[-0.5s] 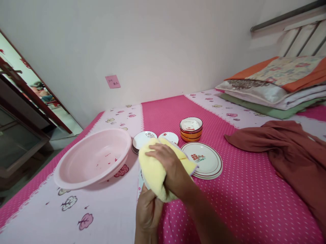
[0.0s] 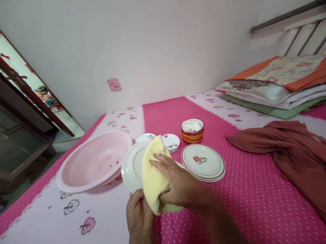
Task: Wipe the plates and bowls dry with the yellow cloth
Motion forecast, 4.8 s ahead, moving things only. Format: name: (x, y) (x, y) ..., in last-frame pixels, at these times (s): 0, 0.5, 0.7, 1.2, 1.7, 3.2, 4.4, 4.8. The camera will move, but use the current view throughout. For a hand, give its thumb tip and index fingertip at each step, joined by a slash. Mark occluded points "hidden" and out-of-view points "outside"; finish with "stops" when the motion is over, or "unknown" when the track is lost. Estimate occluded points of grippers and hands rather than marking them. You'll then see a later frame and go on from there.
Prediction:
yellow cloth: (157, 176) (158, 183) (167, 175) (152, 191) (174, 170) (155, 186) (177, 182) (175, 181)
yellow-rimmed cream plate: (142, 168) (149, 170) (147, 168) (154, 166) (159, 173) (153, 165) (149, 173) (151, 173)
left hand: (145, 186)/(141, 177) (149, 179)/(150, 168) (147, 185)/(139, 167) (134, 180)/(148, 169) (138, 177)/(149, 165) (130, 179)/(142, 175) (128, 179)/(132, 165) (142, 181)/(135, 167)
right hand: (159, 195)/(149, 161) (163, 171)/(147, 151) (170, 165)/(158, 158) (150, 178)/(141, 185) (175, 156)/(171, 140) (145, 205)/(133, 198) (171, 152)/(169, 154) (172, 154)/(170, 155)

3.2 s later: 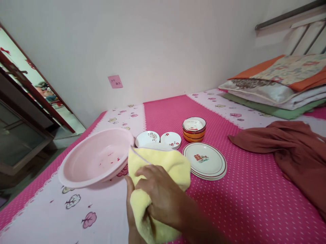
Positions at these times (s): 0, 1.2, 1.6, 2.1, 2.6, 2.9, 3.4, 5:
yellow cloth: (157, 183) (178, 180) (177, 178) (182, 155) (172, 159) (178, 153) (180, 152) hidden
yellow-rimmed cream plate: (154, 163) (151, 170) (153, 170) (160, 167) (154, 165) (155, 159) (155, 157) (199, 154)
left hand: (132, 176)/(144, 172) (130, 176)/(134, 161) (144, 178)/(136, 164) (164, 181)/(167, 161) (160, 178)/(162, 162) (142, 175)/(133, 165) (148, 173)/(144, 167) (187, 163)/(188, 160)
right hand: (147, 201)/(135, 195) (173, 150)/(171, 152) (174, 151)/(172, 152) (175, 151)/(169, 148) (171, 159)/(166, 152) (173, 154)/(170, 148) (174, 149)/(170, 145) unknown

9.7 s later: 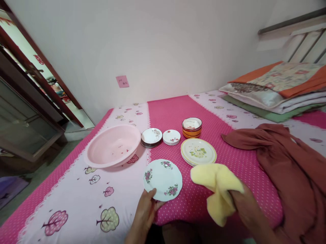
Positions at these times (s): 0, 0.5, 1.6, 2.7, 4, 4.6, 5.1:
yellow cloth: (218, 188) (168, 171) (181, 184) (198, 184) (161, 198) (186, 201) (167, 205)
pale blue plate with pink flowers: (162, 180) (161, 186) (158, 181) (160, 185) (151, 172) (158, 191) (158, 179)
left hand: (157, 188)/(152, 178) (145, 183)/(153, 179) (144, 180)/(153, 177) (155, 184)/(151, 177) (139, 176)/(141, 177) (145, 171)/(146, 166) (140, 177)/(141, 171)
right hand: (216, 181)/(214, 171) (152, 174)/(154, 163) (177, 201)/(162, 188) (196, 167)/(192, 163) (165, 180)/(161, 174) (180, 183)/(176, 178) (172, 186)/(169, 181)

